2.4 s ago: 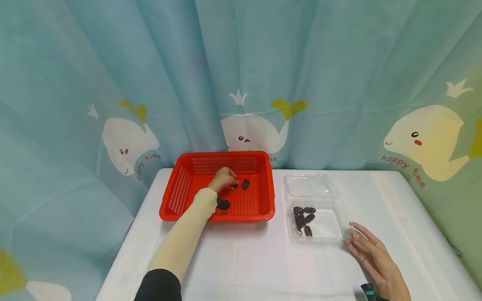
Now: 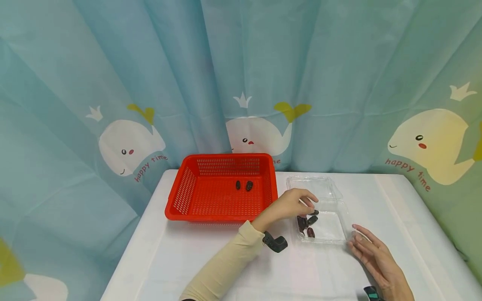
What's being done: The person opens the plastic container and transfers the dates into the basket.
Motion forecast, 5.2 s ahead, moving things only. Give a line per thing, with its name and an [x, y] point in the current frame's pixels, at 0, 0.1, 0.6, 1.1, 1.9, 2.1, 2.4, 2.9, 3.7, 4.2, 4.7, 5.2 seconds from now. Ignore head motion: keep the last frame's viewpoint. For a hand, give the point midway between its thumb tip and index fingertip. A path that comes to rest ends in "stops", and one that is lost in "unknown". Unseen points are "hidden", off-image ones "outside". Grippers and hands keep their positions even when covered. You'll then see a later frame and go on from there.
dark date: [313, 220] [313, 220] [313, 220] [313, 220] [317, 225] [319, 225] [320, 225] [321, 220] [318, 203] [304, 186] [280, 171] [253, 165]
left hand: [316, 207] [317, 208] [316, 218] [310, 224] [313, 228] [317, 230] [321, 229] [322, 227] [321, 207] [310, 189] [283, 170] [253, 165]

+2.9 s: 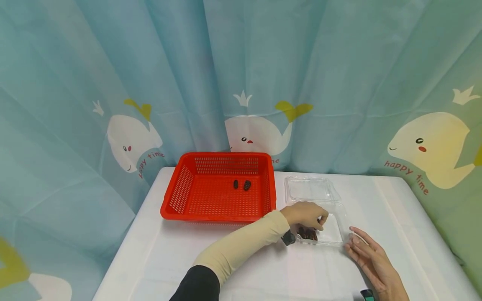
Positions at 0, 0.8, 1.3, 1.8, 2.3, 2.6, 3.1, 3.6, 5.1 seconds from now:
dark date: [319, 222] [317, 204] [303, 187] [279, 171] [251, 165] [241, 169] [232, 174] [229, 181] hidden
left hand: [320, 229] [320, 208] [308, 190] [282, 170] [252, 165] [241, 168] [231, 174] [229, 180] [239, 178]

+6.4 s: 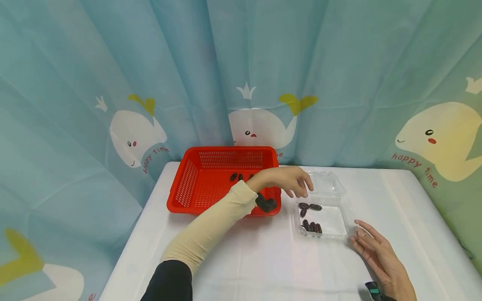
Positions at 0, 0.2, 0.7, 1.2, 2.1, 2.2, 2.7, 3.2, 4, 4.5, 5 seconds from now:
reddish-brown date: [319, 228] [319, 228] [319, 228] [319, 228] [320, 230] [320, 231] [321, 232] [324, 228] [314, 209] [295, 194] [269, 180]
left hand: [309, 195] [316, 201] [322, 213] [325, 223] [319, 230] [318, 231] [319, 232] [322, 227] [316, 206] [295, 190] [268, 177]

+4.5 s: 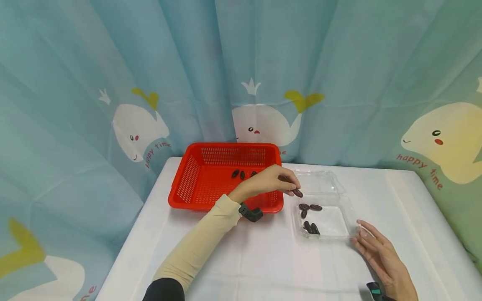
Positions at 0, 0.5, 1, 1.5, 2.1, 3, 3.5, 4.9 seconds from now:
reddish-brown date: [298, 193] [271, 177] [249, 166] [234, 166] [227, 173] stops
left hand: [298, 189] [271, 175] [246, 164] [232, 162] [227, 169] [225, 170] [224, 172] [281, 184]

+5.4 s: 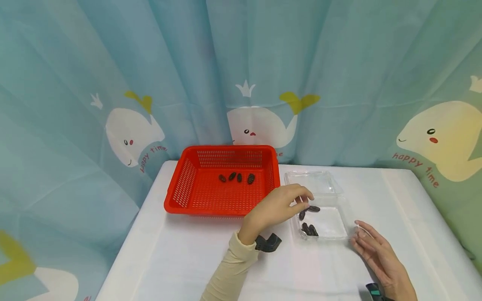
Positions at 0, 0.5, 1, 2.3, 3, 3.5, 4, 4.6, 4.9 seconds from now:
dark date: [313, 230] [313, 230] [313, 230] [315, 231] [320, 226] [305, 206] [281, 191] [264, 183] [251, 175]
left hand: [310, 203] [318, 220] [317, 229] [313, 234] [318, 229] [307, 211] [280, 192] [262, 180] [250, 172]

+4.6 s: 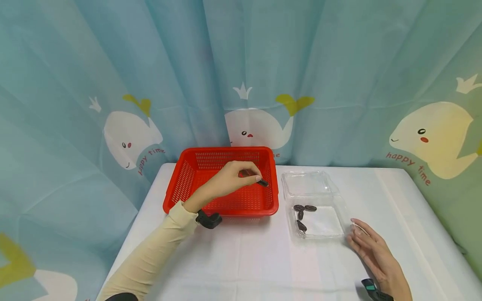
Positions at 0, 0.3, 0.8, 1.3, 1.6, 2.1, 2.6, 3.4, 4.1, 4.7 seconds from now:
dark date: [262, 182] [249, 175] [240, 174] [246, 179] [247, 184] [250, 191] stops
left hand: [260, 180] [248, 173] [240, 172] [245, 177] [247, 184] [249, 190] [246, 192] [247, 173] [272, 192] [291, 206]

